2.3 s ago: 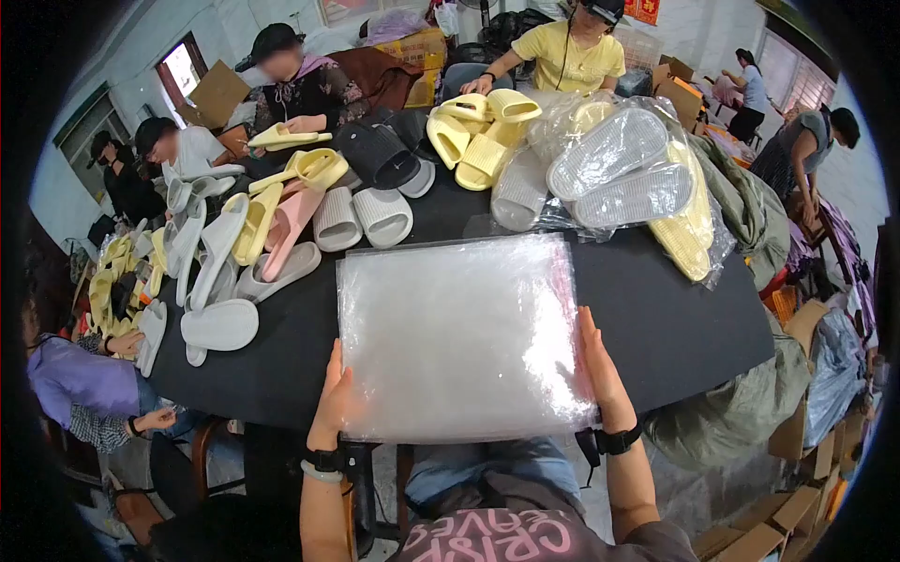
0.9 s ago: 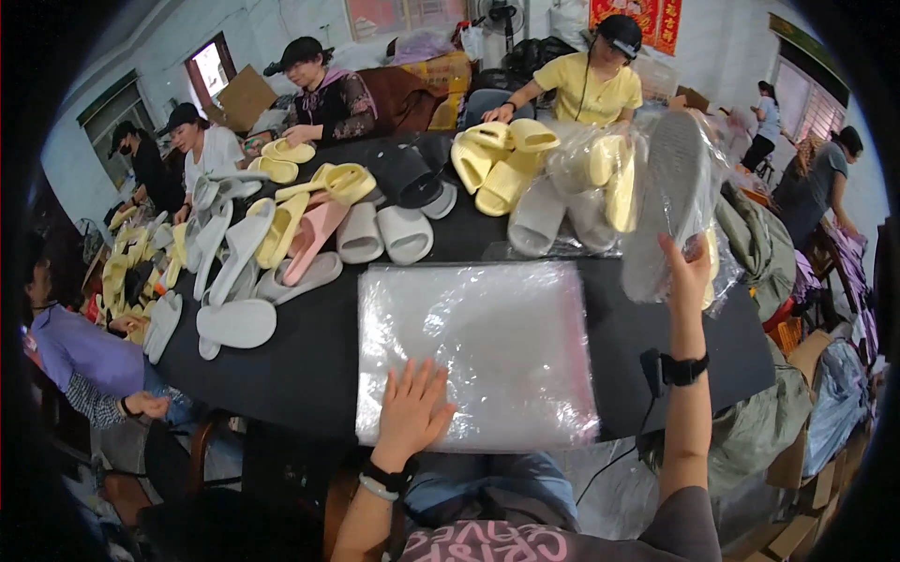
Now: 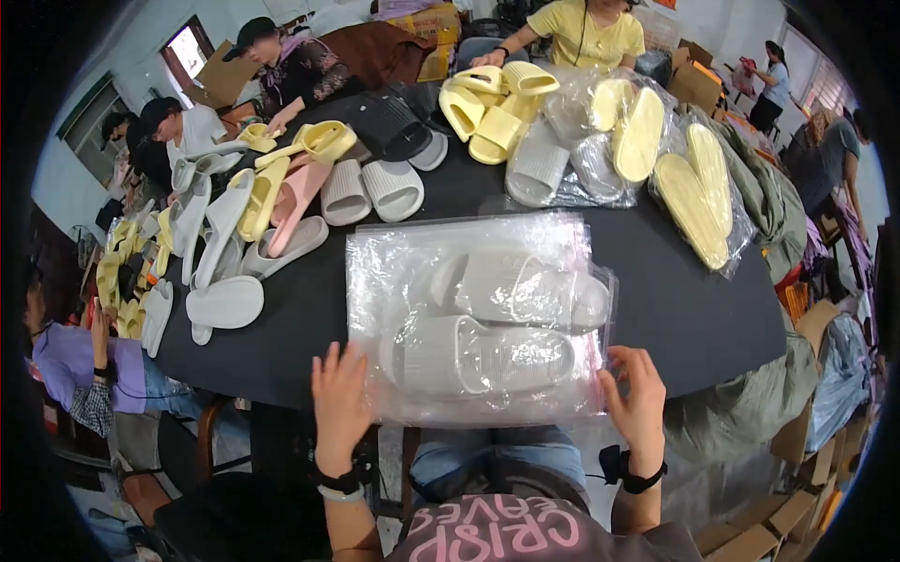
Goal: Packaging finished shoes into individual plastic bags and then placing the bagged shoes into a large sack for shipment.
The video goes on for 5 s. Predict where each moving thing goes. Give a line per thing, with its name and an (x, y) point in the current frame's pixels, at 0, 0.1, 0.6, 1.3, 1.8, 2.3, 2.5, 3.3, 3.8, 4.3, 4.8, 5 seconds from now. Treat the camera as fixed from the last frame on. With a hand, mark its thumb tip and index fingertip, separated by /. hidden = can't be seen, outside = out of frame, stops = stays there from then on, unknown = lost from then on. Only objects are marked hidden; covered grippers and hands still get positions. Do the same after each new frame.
pair of gray slippers: (498, 323) (503, 324) (500, 325) (492, 332) (495, 328) (483, 310) (476, 314) (471, 316) (468, 319) (613, 309) (462, 353) (449, 347)
clear plastic bag: (492, 326) (484, 332) (488, 335) (490, 343) (481, 329) (482, 318) (476, 320) stops
left hand: (379, 387)/(376, 364) (350, 384)/(350, 378) (361, 387)/(363, 392) (346, 389)/(335, 365) (381, 265)/(369, 255) (349, 239)/(354, 244) (346, 260)/(337, 245) (394, 340)/(378, 303) (395, 340)/(377, 303) (417, 350)/(392, 306) (402, 359)/(401, 329) (403, 360)/(399, 330)
right hand: (592, 382)/(602, 361) (591, 388)/(602, 368) (585, 417)/(611, 395) (653, 362)/(637, 358) (598, 247)/(568, 268) (630, 237)/(594, 238) (607, 253)/(570, 253) (497, 336)/(469, 321) (475, 342)/(447, 329) (634, 326)/(621, 305) (509, 412)/(500, 377) (446, 376)/(440, 340)

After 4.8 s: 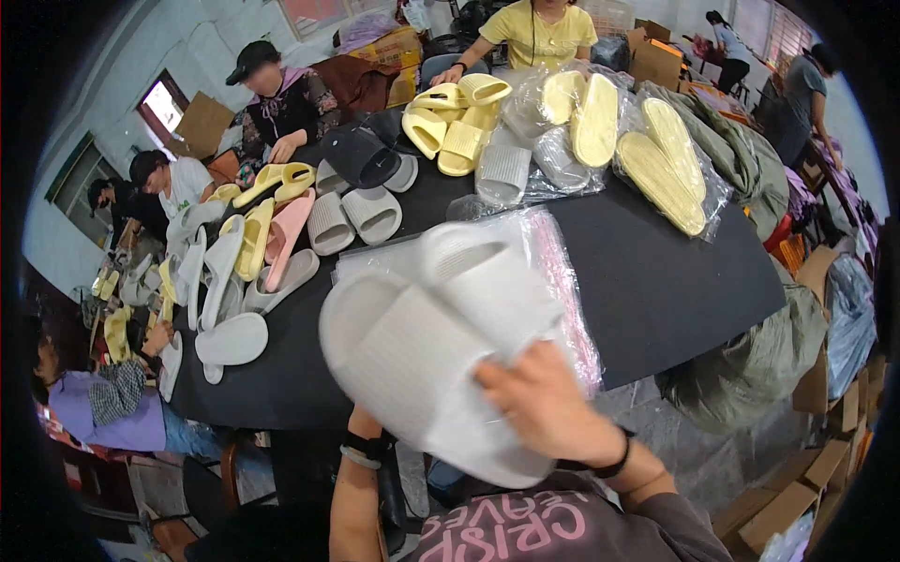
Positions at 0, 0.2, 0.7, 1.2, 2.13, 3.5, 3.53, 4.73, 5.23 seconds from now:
pair of gray slippers: (447, 348) (441, 349) (482, 333) (475, 332) (285, 193) stops
left hand: (404, 371)/(400, 344) (405, 372)/(398, 344) (392, 373)/(384, 341) (479, 344)/(470, 318) (339, 257)/(323, 232) (372, 332)/(347, 287) (376, 329)/(354, 281) (421, 399)/(402, 350) (454, 382)/(430, 350)
right hand: (500, 399)/(485, 366) (442, 377)/(432, 344) (551, 368)/(553, 327) (553, 368)/(559, 328) (555, 379)/(558, 340) (551, 336)/(555, 272) (547, 348)/(541, 282) (518, 369)/(507, 320) (540, 341)/(525, 293)

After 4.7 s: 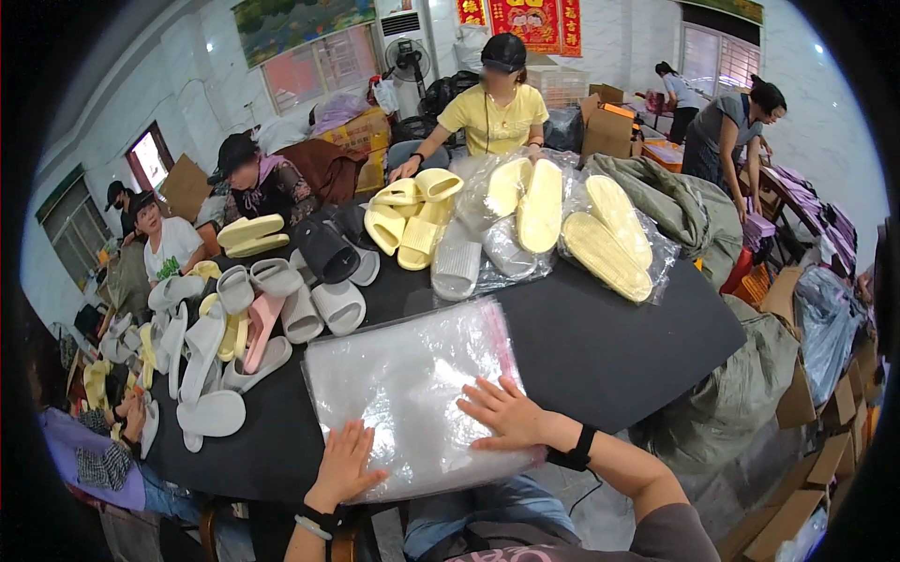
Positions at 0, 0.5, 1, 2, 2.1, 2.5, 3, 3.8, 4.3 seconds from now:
pair of yellow slippers: (610, 239) (610, 239) (611, 237) (416, 391) (418, 404) (411, 407) (410, 403) (406, 422) (394, 426)
clear plastic bag: (615, 242) (615, 242) (615, 239) (420, 387) (424, 403) (429, 403) (425, 403) (423, 414) (419, 415)
left hand: (387, 473)/(368, 430) (417, 458)/(393, 429) (429, 463)/(399, 434) (436, 463)/(422, 436) (438, 463)/(421, 436) (427, 472)/(413, 451) (338, 453)/(328, 438) (329, 473)/(317, 449) (364, 450)/(343, 426)
right hand: (475, 443)/(462, 400) (492, 418)/(476, 375) (617, 292)/(608, 248) (469, 335)/(451, 326) (460, 323)/(450, 317) (556, 358)/(552, 363) (533, 430)/(527, 433) (563, 407)/(549, 411) (448, 442)/(424, 434)

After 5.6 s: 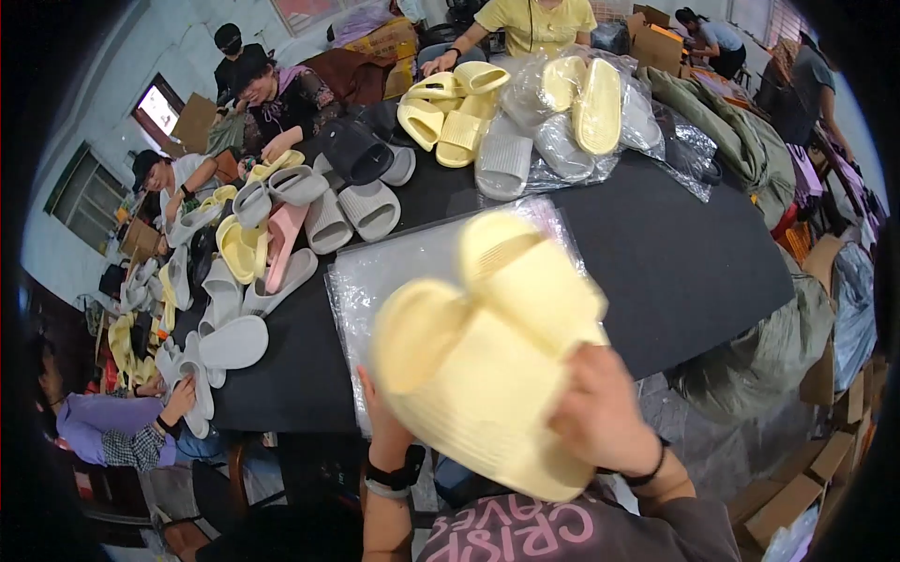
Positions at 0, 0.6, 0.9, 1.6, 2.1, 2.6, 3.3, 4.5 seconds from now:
pair of yellow slippers: (489, 354) (523, 332) (527, 331) (528, 332) (523, 332) (527, 338) (638, 288) (473, 337)
clear plastic bag: (380, 274) (380, 274) (380, 274) (463, 320) stops
left hand: (429, 387)/(415, 352) (401, 402)/(377, 368) (351, 327)/(333, 290) (354, 263)/(355, 263) (372, 318)/(361, 286) (363, 357)/(339, 330) (381, 387)/(354, 353) (440, 397)/(415, 357)
right hand: (552, 416)/(545, 398) (529, 352)/(522, 333) (531, 352)/(524, 332) (528, 350)/(522, 329) (527, 351)/(521, 330) (550, 345)/(548, 333) (678, 333)/(672, 313) (497, 342)/(487, 317)

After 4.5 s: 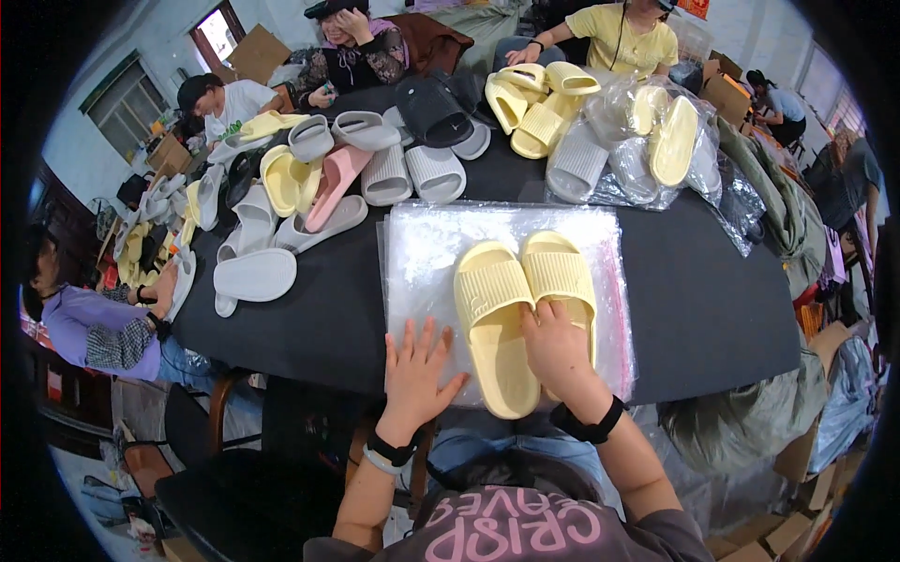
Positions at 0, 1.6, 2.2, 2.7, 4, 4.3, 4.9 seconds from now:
pair of yellow slippers: (525, 320) (317, 208) (256, 193) (265, 193) stops
left hand: (462, 375)/(446, 330) (304, 205)/(301, 188) (311, 210)/(298, 190) (395, 342)/(390, 314) (376, 271)/(386, 258) (390, 319)/(391, 295) (424, 396)/(418, 348)
right hand: (534, 333)/(530, 306) (587, 353)/(604, 313) (601, 358)/(622, 314) (654, 319)/(641, 300) (662, 277)/(656, 266) (642, 310)/(633, 301) (629, 377)/(649, 330)

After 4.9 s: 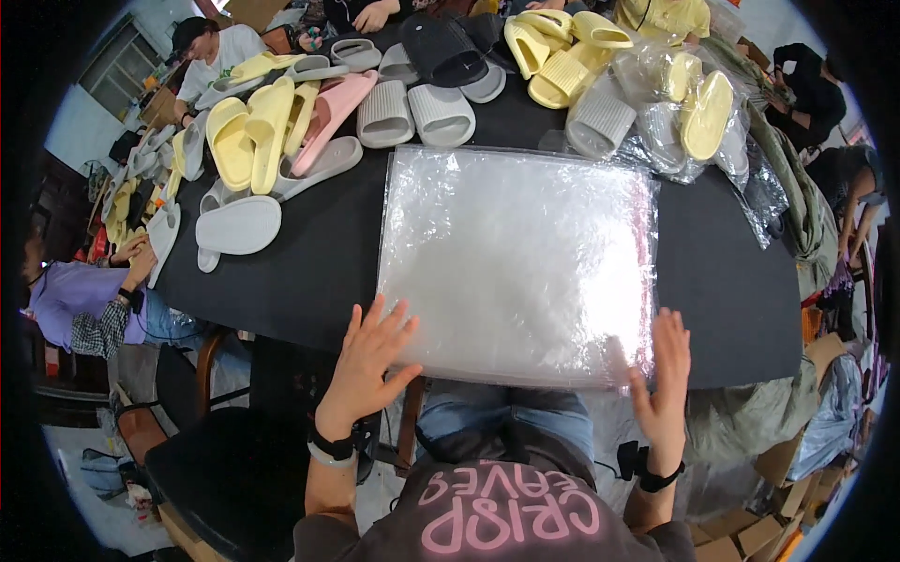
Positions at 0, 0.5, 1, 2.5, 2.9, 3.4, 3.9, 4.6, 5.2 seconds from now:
bagged pair of yellow slippers: (696, 103) (696, 103) (696, 103) (696, 103) (695, 100) (692, 100) (690, 103) (636, 84) (523, 277)
left hand: (414, 366)/(409, 313) (389, 361)/(374, 325) (372, 351)/(366, 333) (465, 328)/(439, 285) (470, 321)/(442, 278) (478, 324)/(453, 280) (477, 325)/(450, 281) (472, 325)/(448, 277) (468, 332)/(444, 286)

